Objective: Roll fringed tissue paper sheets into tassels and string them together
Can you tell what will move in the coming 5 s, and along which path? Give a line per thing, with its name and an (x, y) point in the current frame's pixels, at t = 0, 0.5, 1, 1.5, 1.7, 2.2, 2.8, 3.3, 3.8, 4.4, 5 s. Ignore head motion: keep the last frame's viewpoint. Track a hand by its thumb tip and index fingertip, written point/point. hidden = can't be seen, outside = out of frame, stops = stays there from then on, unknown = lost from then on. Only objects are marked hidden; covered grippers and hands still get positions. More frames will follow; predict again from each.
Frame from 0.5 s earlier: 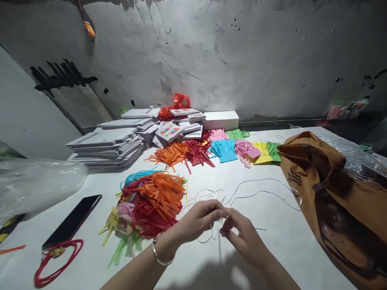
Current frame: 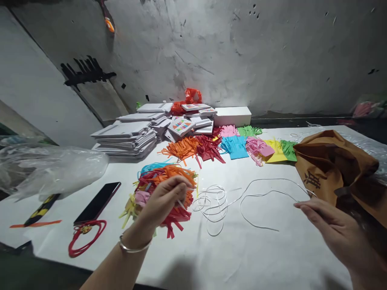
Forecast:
white string: (224, 203) (228, 201) (228, 201) (227, 201) (228, 202) (228, 202) (227, 203) (227, 204) (227, 204) (229, 203) (236, 202)
thin threading needle: hidden hidden hidden (236, 229) (238, 233) (241, 229) (244, 240) (251, 254) (241, 235) (253, 237) (264, 226)
left hand: (189, 185)/(190, 189) (232, 212)/(231, 218) (237, 227)/(237, 218) (233, 228)/(237, 229) (232, 229)/(233, 237) (243, 231)/(237, 241) (237, 240)/(240, 250) (239, 247)/(242, 258) (234, 231)/(233, 241) (244, 234)/(241, 229) (265, 229)/(260, 239)
right hand: (299, 211)/(294, 206) (247, 228)/(239, 234) (244, 236)/(239, 243) (246, 237)/(241, 243) (246, 241)/(242, 241) (252, 237)/(247, 242) (263, 241)/(260, 244) (258, 237)/(258, 246) (237, 242)/(237, 258) (257, 233)/(256, 242) (268, 223)/(266, 225)

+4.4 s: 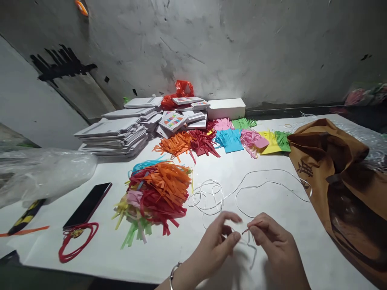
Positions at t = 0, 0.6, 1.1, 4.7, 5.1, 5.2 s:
white string: (223, 198) (229, 197) (243, 201) (188, 207) (198, 203) (197, 203)
thin threading needle: (247, 230) (257, 219) (291, 201) hidden hidden hidden
pile of multicolored paper tassels: (153, 197) (153, 197) (153, 197) (142, 195) (148, 191) (146, 192)
light green paper tassel: (134, 232) (134, 232) (134, 232) (134, 232) (149, 198) (148, 200)
yellow paper tassel: hidden hidden hidden (124, 210) (123, 193) (124, 193)
pink paper tassel: hidden hidden hidden (145, 186) (162, 174) (159, 172)
left hand: (238, 228)/(236, 222) (258, 222)/(253, 231) (223, 200)/(223, 207) (121, 221)/(128, 216) (116, 217)/(126, 213) (119, 212)/(128, 209)
right hand: (251, 226)/(249, 235) (261, 216)/(259, 218) (298, 201)/(299, 203) (153, 181)/(157, 183) (153, 165)/(155, 164) (158, 166)/(161, 165)

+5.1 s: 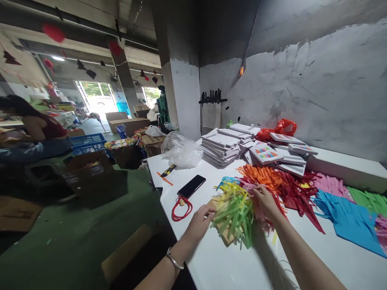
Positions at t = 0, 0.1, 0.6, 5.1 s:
white string: (287, 274) (286, 273) (277, 249) hidden
pile of multicolored paper tassels: (241, 209) (239, 209) (243, 204) (249, 210)
light green paper tassel: (237, 216) (236, 217) (248, 239) hidden
yellow paper tassel: (225, 197) (225, 197) (227, 203) (230, 209)
left hand: (213, 213)/(217, 214) (215, 209)/(219, 211) (240, 228)/(245, 224) (235, 189)/(234, 184)
right hand: (248, 187)/(248, 186) (253, 190)/(253, 190) (268, 252)/(265, 256) unknown

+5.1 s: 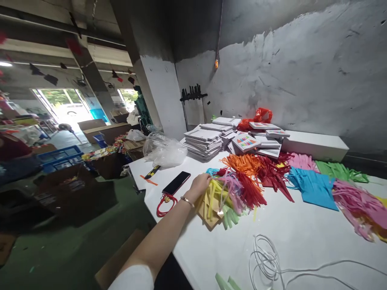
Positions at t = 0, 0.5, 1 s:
yellow paper tassel: (213, 197) (215, 206) (226, 215)
left hand: (215, 178)/(214, 174) (213, 195)/(215, 187) (225, 217)/(233, 215)

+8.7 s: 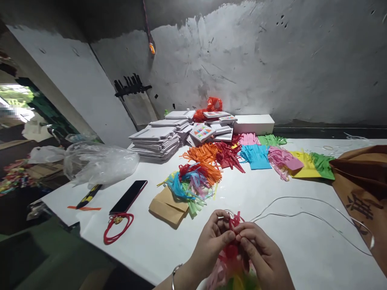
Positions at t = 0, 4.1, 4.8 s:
red paper tassel: (233, 238) (235, 225) (235, 225)
blue paper tassel: (179, 188) (227, 268) (243, 265)
left hand: (236, 233)/(230, 223) (231, 261)/(239, 230) (241, 263)/(247, 260)
right hand: (243, 237)/(236, 246) (240, 260)/(238, 266) (252, 242)/(249, 253)

